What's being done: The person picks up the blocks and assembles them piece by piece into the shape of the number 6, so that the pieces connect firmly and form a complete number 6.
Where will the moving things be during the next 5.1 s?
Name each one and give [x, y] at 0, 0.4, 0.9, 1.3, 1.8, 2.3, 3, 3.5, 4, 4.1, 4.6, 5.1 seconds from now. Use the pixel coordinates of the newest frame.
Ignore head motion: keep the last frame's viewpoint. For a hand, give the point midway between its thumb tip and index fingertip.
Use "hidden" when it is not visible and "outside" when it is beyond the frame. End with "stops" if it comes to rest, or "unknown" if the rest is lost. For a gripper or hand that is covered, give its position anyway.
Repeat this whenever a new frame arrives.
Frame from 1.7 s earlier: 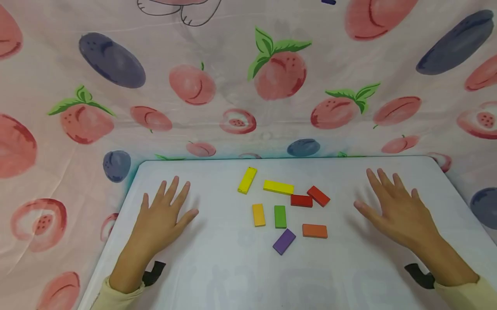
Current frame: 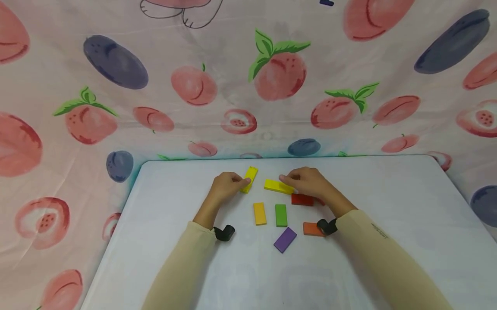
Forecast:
long yellow block: [249, 179] [249, 179] [250, 178] [248, 179] [242, 185] [230, 199] [231, 206] [234, 214] stops
long yellow block: [280, 186] [279, 186] [280, 187] [281, 187] [283, 188] [284, 188] [282, 180] [267, 178] [250, 180] [249, 181] stops
left hand: [248, 182] [248, 184] [247, 186] [246, 185] [242, 187] [234, 201] [235, 203] [239, 205] [237, 203] [236, 203] [235, 203] [234, 207]
right hand: [284, 180] [281, 185] [283, 187] [285, 188] [286, 188] [285, 189] [281, 181] [265, 172] [254, 171] stops

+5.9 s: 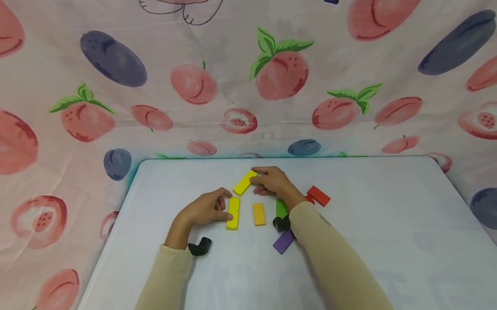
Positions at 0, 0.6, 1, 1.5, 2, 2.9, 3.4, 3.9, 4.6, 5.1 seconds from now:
right hand: [251, 174] [251, 174] [251, 174] [251, 175] [251, 175] [251, 175] [251, 175] [251, 175] [251, 174] [258, 186]

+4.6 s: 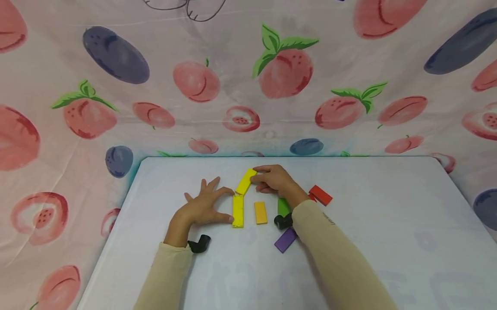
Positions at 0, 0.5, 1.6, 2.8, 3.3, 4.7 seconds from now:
amber block: [261, 213] [261, 213] [261, 213] [263, 213] [266, 215] [256, 225]
right hand: [253, 173] [259, 185] [260, 212] [259, 210] [263, 213] [255, 220]

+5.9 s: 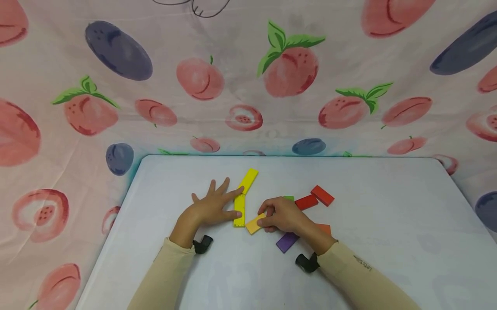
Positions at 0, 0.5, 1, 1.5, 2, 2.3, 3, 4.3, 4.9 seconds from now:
right hand: [259, 220] [261, 219] [261, 221] [261, 221] [261, 220] [260, 217] [276, 216] [286, 241] [288, 242]

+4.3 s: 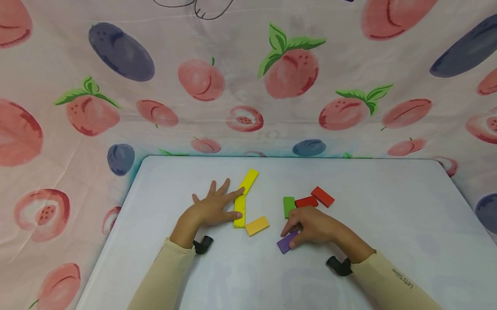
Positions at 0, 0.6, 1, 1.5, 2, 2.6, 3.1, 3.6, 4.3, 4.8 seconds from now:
purple block: [289, 241] [291, 242] [292, 236] [288, 232] [290, 227] [287, 226] [285, 225] stops
right hand: [286, 241] [289, 243] [289, 237] [283, 228] [285, 223] stops

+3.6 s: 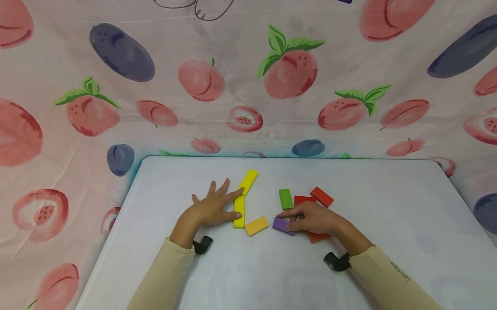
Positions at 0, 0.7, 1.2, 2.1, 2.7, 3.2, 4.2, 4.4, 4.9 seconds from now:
right hand: [283, 222] [282, 223] [283, 223] [283, 225] [283, 224] [283, 224] [283, 225] [284, 221] [304, 221]

